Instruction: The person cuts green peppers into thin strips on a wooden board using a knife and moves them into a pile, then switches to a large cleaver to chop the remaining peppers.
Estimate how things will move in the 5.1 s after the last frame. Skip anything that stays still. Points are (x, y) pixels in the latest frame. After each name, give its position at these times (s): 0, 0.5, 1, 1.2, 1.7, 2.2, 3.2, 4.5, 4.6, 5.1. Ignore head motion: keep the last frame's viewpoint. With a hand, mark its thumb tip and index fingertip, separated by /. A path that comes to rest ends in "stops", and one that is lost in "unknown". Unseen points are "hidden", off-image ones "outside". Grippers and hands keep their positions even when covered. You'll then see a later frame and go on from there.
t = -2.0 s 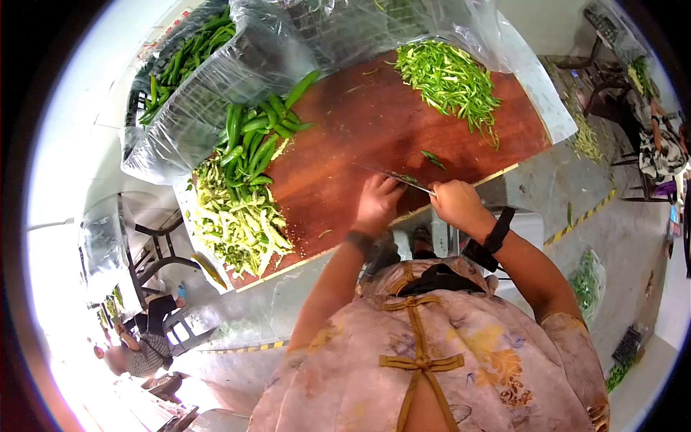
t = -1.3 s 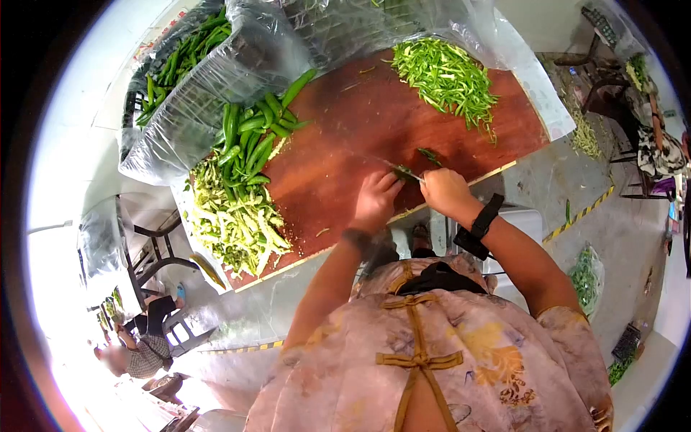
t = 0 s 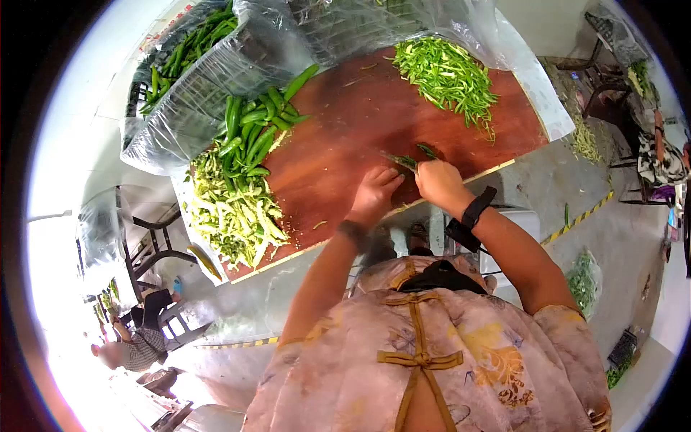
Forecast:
steel cleaver: (389, 158) (401, 166) (384, 179) (381, 178) (387, 176) (376, 167) (368, 165) (386, 167) (387, 171) (384, 178)
green pepper piece: (396, 172) (394, 175) (386, 179) stops
left hand: (393, 190)/(402, 175) (383, 190)/(391, 175) (386, 195)/(393, 183) (384, 194)/(391, 183) (382, 194)/(391, 180) (383, 191)/(391, 179) (382, 191)/(388, 178) (370, 195)/(377, 179) (370, 191)/(376, 176) (380, 183)/(386, 172)
right hand: (417, 173)/(426, 177) (433, 183)/(440, 183) (422, 195)/(428, 192) (420, 193)/(426, 191) (419, 190)/(427, 189) (404, 179)/(413, 181) (396, 177)/(405, 176) (416, 183)/(420, 181) (420, 189)/(423, 186) (423, 194)/(428, 192)

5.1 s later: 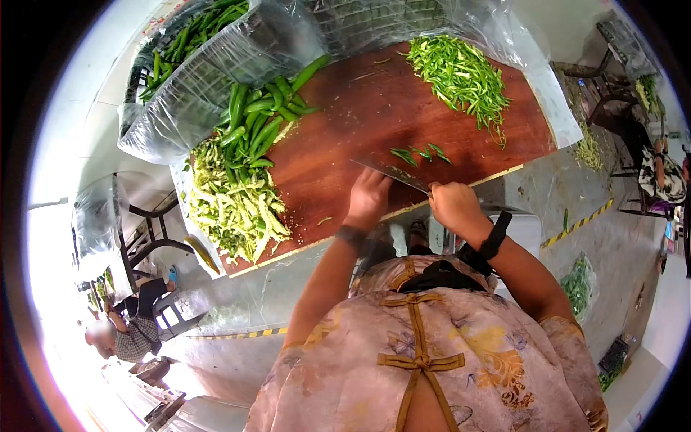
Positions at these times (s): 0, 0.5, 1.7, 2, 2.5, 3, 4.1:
steel cleaver: (393, 176) (383, 169) (395, 163) (385, 174) (394, 168) (372, 165) (373, 149)
left hand: (389, 181)/(395, 170) (384, 187)/(391, 179) (383, 185)/(389, 176) stops
right hand: (432, 195)/(438, 193) (420, 190)/(428, 191) (415, 177)/(423, 179) (422, 195)/(430, 196) (417, 183)/(425, 185) (401, 183)/(410, 186) (403, 175)/(415, 180)

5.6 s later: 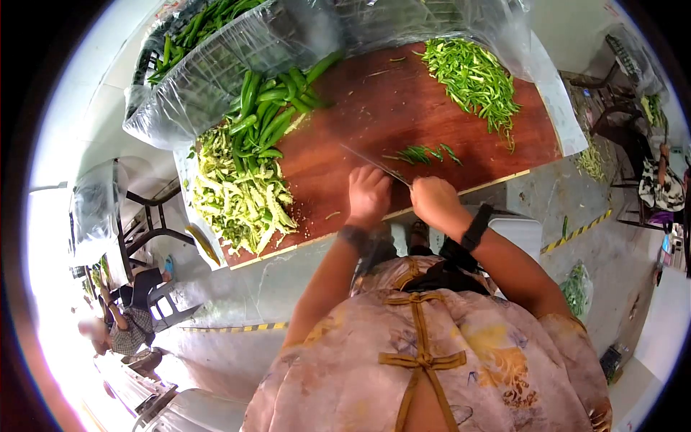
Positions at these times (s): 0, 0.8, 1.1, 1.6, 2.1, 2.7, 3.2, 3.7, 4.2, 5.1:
steel cleaver: (378, 165) (365, 151) (389, 155) (372, 151) (399, 190) (423, 136) (484, 63) (446, 140) (439, 131) (466, 182)
small bunch of green pepper strips: (424, 154) (424, 154) (424, 154) (424, 154) (424, 154) (446, 129) (476, 66) hidden hidden hidden
long green pepper: hidden hidden hidden hidden hidden hidden hidden hidden (273, 127) (406, 173)
left hand: (388, 183)/(389, 181) (387, 181)/(388, 179) (389, 180)/(389, 179) (388, 180)/(387, 180) (359, 188)/(361, 181) (355, 189)/(353, 176) (355, 191)/(352, 178) (310, 145)/(305, 131) (284, 127)/(284, 118) (421, 186)/(425, 174)
right hand: (412, 190)/(420, 194) (399, 177)/(409, 182) (416, 186)/(427, 190) (401, 182)/(412, 186) (438, 208)/(438, 196) (454, 161)/(458, 146) (492, 86)/(499, 91) (471, 168)/(476, 165) (467, 169)/(475, 152) (468, 209)/(468, 214)

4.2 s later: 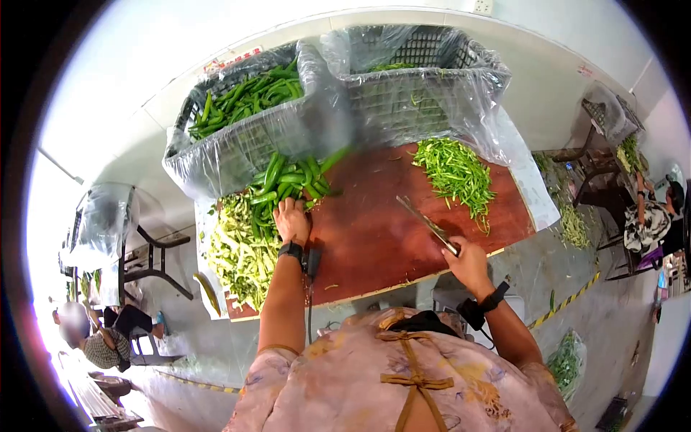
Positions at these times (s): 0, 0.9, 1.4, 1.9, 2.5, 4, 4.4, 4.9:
steel cleaver: (422, 219) (446, 262) (432, 271) (431, 273) (429, 276) (421, 261) (428, 261) (424, 275)
long green pepper: (289, 205) (394, 254) (394, 255) (394, 254) (393, 253) (401, 256) (405, 256) (409, 256)
left hand: (299, 207)/(299, 199) (407, 266)/(410, 255) (406, 275)/(410, 255) unknown
right hand: (445, 250)/(452, 235) (448, 285)/(448, 289) (437, 294)/(439, 301) (436, 295)/(438, 303) (434, 299)/(435, 306) (426, 284)/(428, 291) (433, 283)/(435, 290) (434, 296)/(437, 302)

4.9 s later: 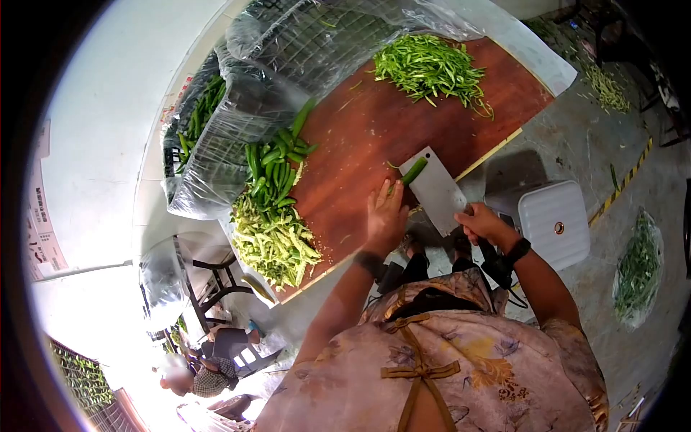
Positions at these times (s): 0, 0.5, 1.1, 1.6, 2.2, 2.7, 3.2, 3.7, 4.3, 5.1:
steel cleaver: (434, 191) (427, 196) (425, 199) (411, 198) (406, 194) (427, 173) (425, 190) (419, 205) (416, 202) (408, 145)
long green pepper: (408, 177) (409, 177) (407, 180) (404, 177) (402, 176) (358, 179) (355, 184) stops
left hand: (404, 206)/(399, 182) (404, 207)/(399, 181) (401, 214)/(388, 187) (402, 210)/(388, 183) (391, 186)/(391, 174) (354, 189)/(351, 182) (382, 186)/(380, 175) (390, 192)/(385, 184) (389, 194)/(386, 186) (394, 207)/(384, 186)
right hand: (455, 212)/(462, 217) (444, 220)/(453, 224) (444, 220)/(450, 224) (428, 220)/(437, 224) (422, 214)/(431, 220) (445, 200)/(449, 202) (469, 221)/(459, 203) (456, 232)/(452, 217) (456, 230)/(453, 215) (419, 177)/(422, 180)

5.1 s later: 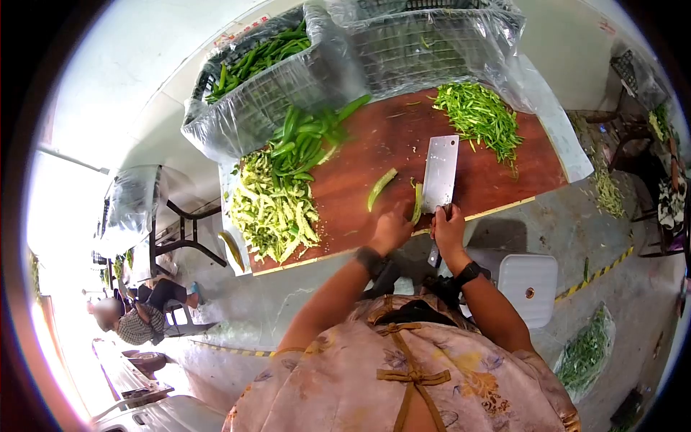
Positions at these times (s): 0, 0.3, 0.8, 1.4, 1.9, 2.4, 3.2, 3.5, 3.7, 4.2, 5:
steel cleaver: (439, 174) (443, 176) (437, 161) (438, 140) (444, 156) (436, 163) (430, 165) (428, 166) (425, 166) (415, 166) (405, 159)
left hand: (409, 221)/(407, 200) (409, 219)/(409, 192) (408, 218)/(411, 192) (400, 219)/(409, 202) (406, 195)/(409, 184) (414, 205)/(420, 197) (414, 202)/(420, 196) (410, 203)/(411, 192) (409, 201)/(409, 191) (410, 203)/(409, 194) (404, 202)/(399, 187)
right hand: (438, 205)/(439, 208) (435, 205)/(437, 209) (432, 190)/(433, 195) (440, 173)/(442, 177) (451, 192)/(453, 199) (445, 200)/(445, 199) (444, 199)/(444, 196) (444, 199)/(446, 203) (442, 198)/(445, 203) (436, 196)/(436, 195) (423, 189)/(428, 192)

